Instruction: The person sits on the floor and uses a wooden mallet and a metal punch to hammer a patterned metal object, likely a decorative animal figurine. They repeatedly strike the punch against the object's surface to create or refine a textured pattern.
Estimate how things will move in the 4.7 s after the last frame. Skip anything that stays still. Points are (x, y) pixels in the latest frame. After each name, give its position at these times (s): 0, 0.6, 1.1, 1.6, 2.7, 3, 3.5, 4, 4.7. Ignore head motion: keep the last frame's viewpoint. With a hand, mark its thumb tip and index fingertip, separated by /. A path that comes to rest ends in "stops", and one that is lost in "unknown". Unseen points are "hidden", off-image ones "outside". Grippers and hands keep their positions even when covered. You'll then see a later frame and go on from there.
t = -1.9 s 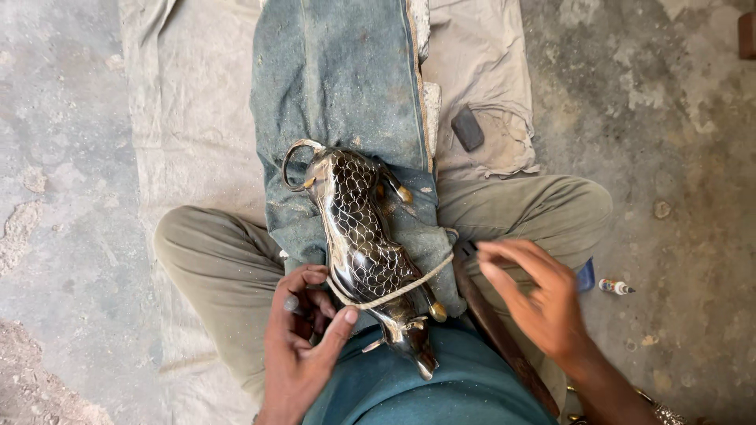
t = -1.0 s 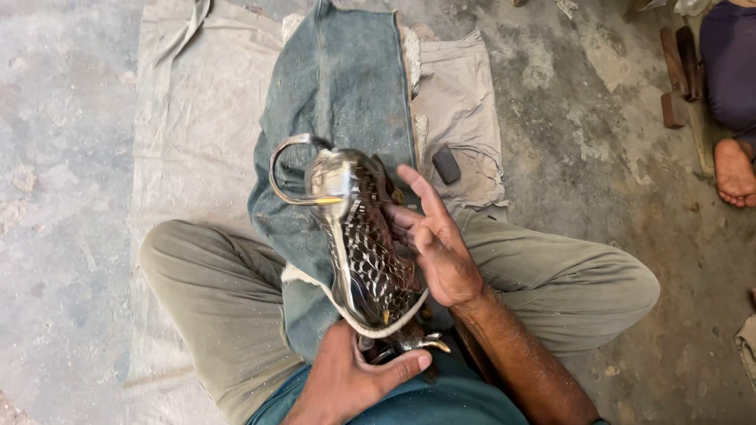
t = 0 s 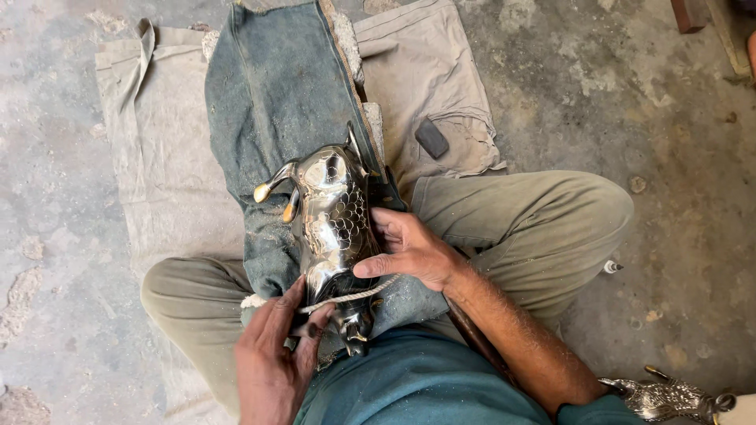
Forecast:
metal punch: hidden hidden (262, 271) (255, 173) (327, 147) (339, 143) (363, 162) (377, 180) (324, 145)
wooden stick mallet: (478, 339) (478, 339) (460, 275) (486, 287) (502, 275) (584, 170) (580, 186) (571, 228) (591, 210)
left hand: (328, 312)/(300, 279) (366, 310)/(332, 286) (272, 281)/(272, 258) (275, 199)/(268, 185) (320, 176)/(326, 138) (330, 167)/(345, 129) (341, 175)/(372, 145) (318, 175)/(381, 165) (314, 160)/(333, 141)
right hand: (359, 276)/(341, 227) (381, 253)/(366, 211) (445, 267)/(448, 236) (469, 277)/(476, 233) (474, 278)/(476, 250) (496, 246)/(516, 180) (492, 259)/(508, 215) (482, 254)/(509, 223) (484, 247)/(508, 223)

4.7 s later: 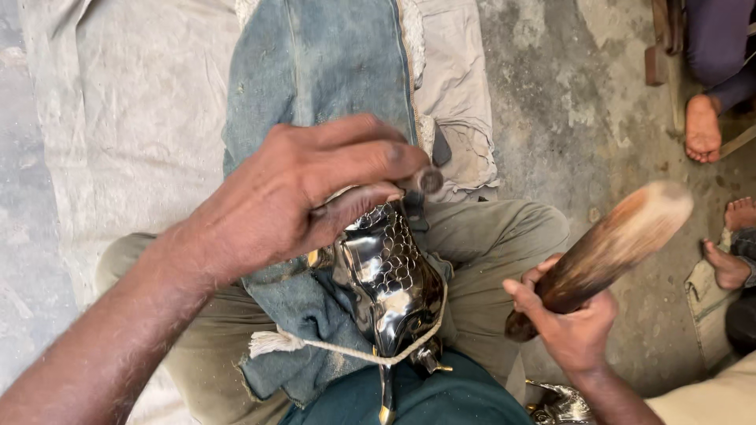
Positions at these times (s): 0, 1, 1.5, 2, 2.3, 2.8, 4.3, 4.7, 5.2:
metal punch: (417, 183) (430, 181) (427, 191) (391, 161) (371, 144) (374, 148) (423, 229) (360, 139) (367, 135)
wooden stick mallet: (600, 257) (542, 232) (520, 227) (510, 180) (627, 111) (501, 71) (478, 239) (595, 161) (493, 124)
left hand: (400, 198)/(429, 181) (407, 199)/(442, 166) (412, 205)/(439, 184) (392, 190)/(413, 154) (375, 185)/(365, 130) (378, 189)/(372, 132) (382, 210)/(429, 206) (361, 180)/(358, 128) (367, 181)/(369, 118)
right hand: (509, 285)/(534, 264) (534, 276)/(577, 220) (532, 261)/(559, 201) (553, 221)/(557, 168) (555, 144)/(578, 116) (527, 137)/(492, 65) (465, 274)/(486, 262) (524, 254)/(539, 204) (534, 173)/(541, 116)

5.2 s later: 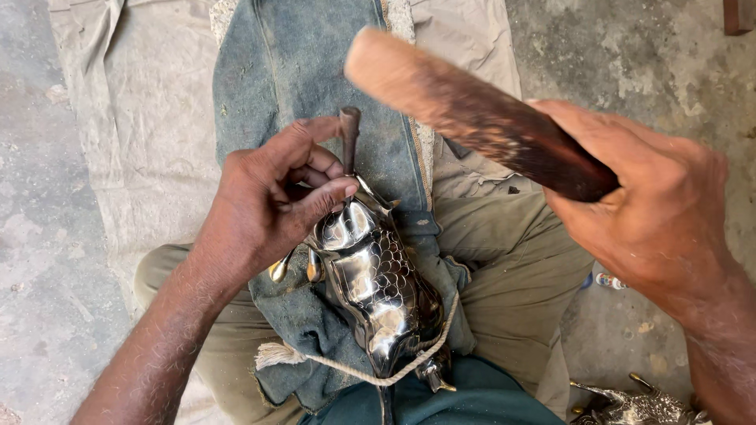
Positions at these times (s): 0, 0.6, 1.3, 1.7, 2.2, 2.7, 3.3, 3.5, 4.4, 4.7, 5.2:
metal punch: (350, 146) (362, 149) (352, 148) (325, 155) (302, 169) (313, 200) (341, 148) (346, 150) (400, 191) (387, 201) (351, 203)
wooden stick mallet: (490, 122) (436, 104) (452, 82) (549, 38) (417, 51) (462, 142) (605, 82) (536, 99) (547, 210) (655, 236) (590, 222)
left hand: (354, 194)/(350, 128) (355, 200)/(357, 142) (352, 197)/(342, 145) (342, 193)/(319, 148) (331, 196)/(292, 164) (335, 208)/(296, 179) (346, 196)/(335, 130) (349, 200)/(346, 132) (356, 205)/(402, 172) (366, 219)/(397, 178) (337, 211)/(347, 189)
right hand: (542, 173)/(545, 108) (515, 143)/(493, 73) (537, 134)/(508, 85) (537, 125)/(494, 66) (525, 141)/(501, 79) (551, 186)/(561, 133) (538, 176)/(552, 122) (544, 192)/(542, 136) (509, 284)/(523, 259) (537, 270)/(561, 253) (516, 264)/(535, 256)

